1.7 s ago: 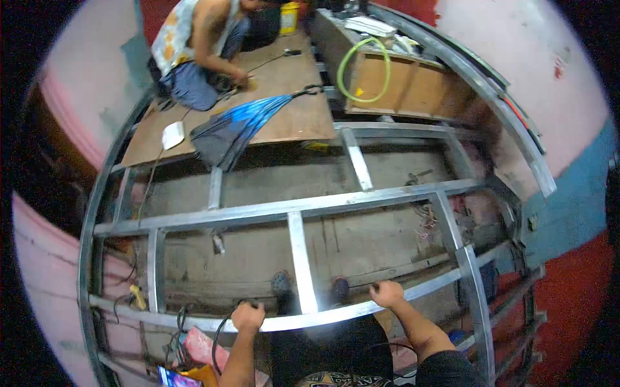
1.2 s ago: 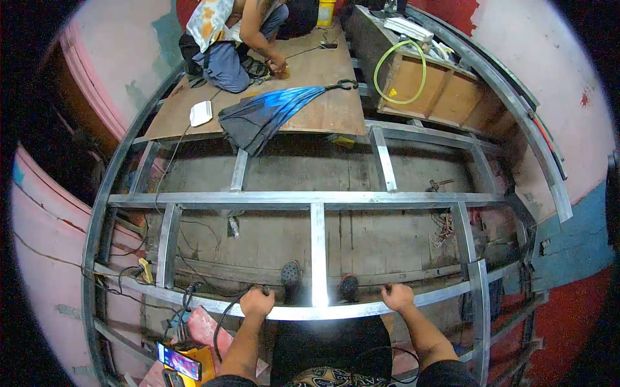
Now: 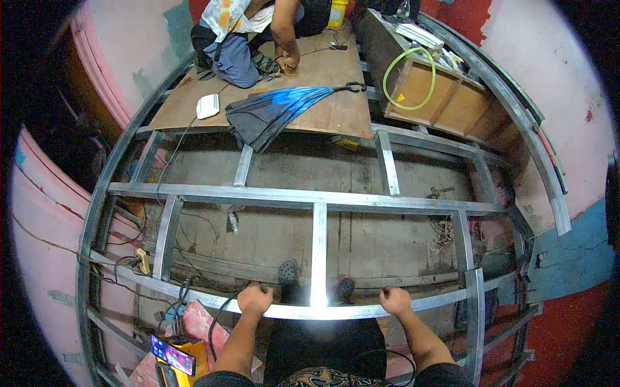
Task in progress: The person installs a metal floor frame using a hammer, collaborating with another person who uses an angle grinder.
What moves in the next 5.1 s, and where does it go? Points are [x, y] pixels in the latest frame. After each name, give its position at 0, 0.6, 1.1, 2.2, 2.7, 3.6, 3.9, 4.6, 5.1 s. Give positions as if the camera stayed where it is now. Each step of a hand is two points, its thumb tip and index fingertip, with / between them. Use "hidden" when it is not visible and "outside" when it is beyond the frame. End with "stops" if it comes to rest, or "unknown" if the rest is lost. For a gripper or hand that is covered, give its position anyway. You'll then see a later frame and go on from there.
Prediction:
right hand: [381, 293]/[386, 292] [381, 293]/[386, 291] [380, 293]/[386, 291] [381, 292]/[386, 292] [381, 292]/[386, 292] [380, 293]/[385, 292] [381, 294]/[386, 293] [382, 295]/[384, 294] [437, 254]/[442, 246]

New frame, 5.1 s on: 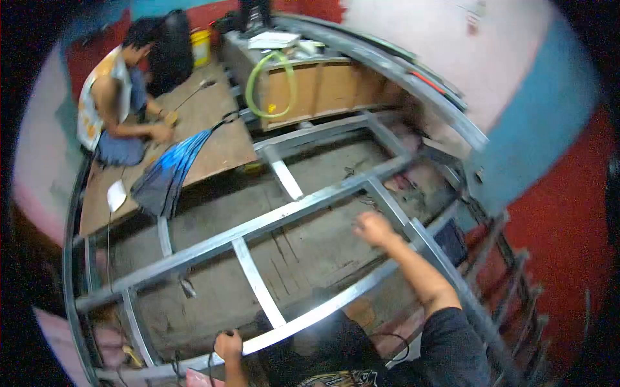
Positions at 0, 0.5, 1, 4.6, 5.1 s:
left hand: [235, 331]/[229, 336] [235, 331]/[231, 339] [258, 339]/[253, 341] unknown
right hand: [356, 231]/[359, 221] [436, 107]/[440, 90] [443, 104]/[453, 100] unknown

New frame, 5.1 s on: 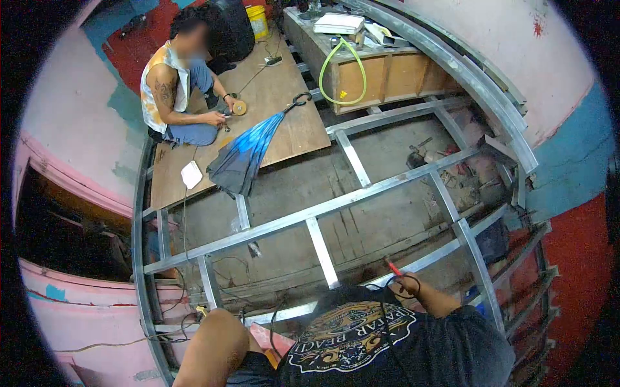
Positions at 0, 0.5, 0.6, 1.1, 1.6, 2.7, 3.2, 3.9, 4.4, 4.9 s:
red-handled claw hammer: hidden [394, 271] [395, 272] [392, 270] [390, 268] [395, 266] [390, 264] [384, 256] [382, 251] [374, 269]

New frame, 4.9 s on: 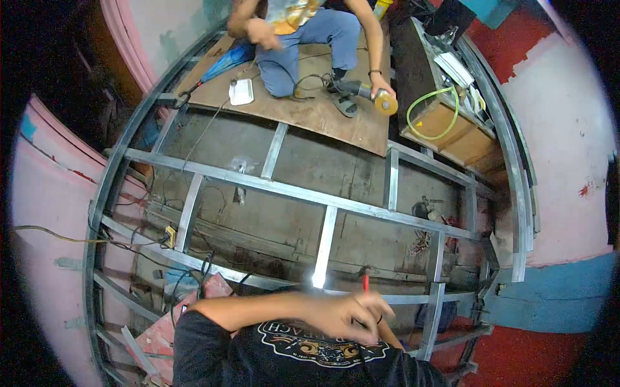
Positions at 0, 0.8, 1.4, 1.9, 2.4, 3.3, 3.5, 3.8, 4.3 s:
left hand: [361, 340]/[365, 335] [374, 373]/[368, 366] [405, 357]/[401, 353] [420, 357]/[425, 351] [418, 361]/[415, 353] [428, 349]/[419, 348] [413, 351]/[403, 347] [408, 317]/[416, 313] [381, 286]/[386, 283]
right hand: [364, 296]/[361, 301] [372, 304]/[369, 311] [374, 300]/[371, 306] [363, 298]/[361, 304] [363, 287]/[361, 293] [371, 288]/[371, 294] [373, 289]/[373, 295] [367, 292]/[368, 297] [355, 296]/[355, 301]

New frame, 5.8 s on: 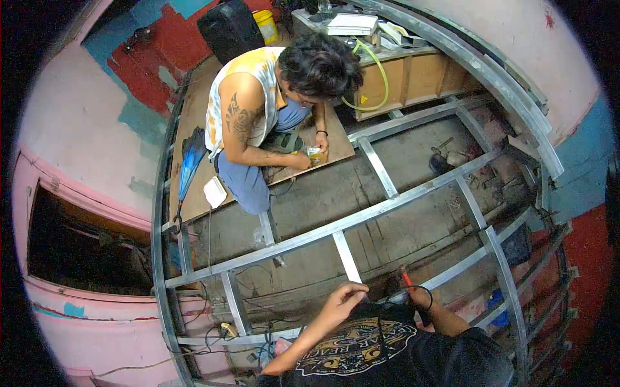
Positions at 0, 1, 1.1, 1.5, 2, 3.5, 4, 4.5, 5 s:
red-handled claw hammer: [407, 281] [406, 281] [405, 279] [412, 274] [421, 268] [362, 226] [339, 227] [339, 221] [339, 221]
left hand: [362, 295]/[366, 291] [349, 255]/[335, 237] [330, 214]/[304, 199] [390, 212]/[388, 207] [312, 169]/[310, 171] [369, 248]/[363, 245] [314, 230]/[306, 225] [309, 218]/[306, 230] [311, 220]/[306, 228]
right hand: [403, 291]/[404, 291] [402, 287]/[399, 289] [400, 285]/[398, 288] [410, 283]/[407, 290] [419, 279]/[419, 284] [372, 234]/[373, 231] [349, 228]/[344, 224] [331, 205]/[335, 197] [310, 164]/[308, 168]

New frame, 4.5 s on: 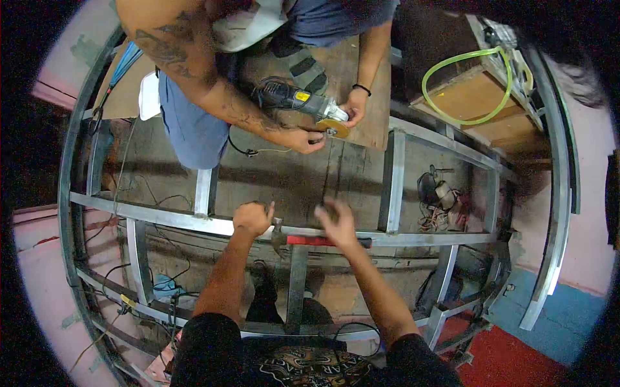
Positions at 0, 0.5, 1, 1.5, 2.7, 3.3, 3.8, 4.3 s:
small metal grinder wrench: [324, 135] [314, 140] [337, 168] [353, 148] [343, 139] [339, 143] [344, 150] [336, 152]
right hand: [316, 211]/[325, 197] [318, 128]/[311, 130] [345, 151]/[335, 155] [356, 155]/[358, 154] [345, 147]/[352, 149] [340, 148]/[347, 154] [350, 160]/[357, 164] [337, 160]/[341, 161]

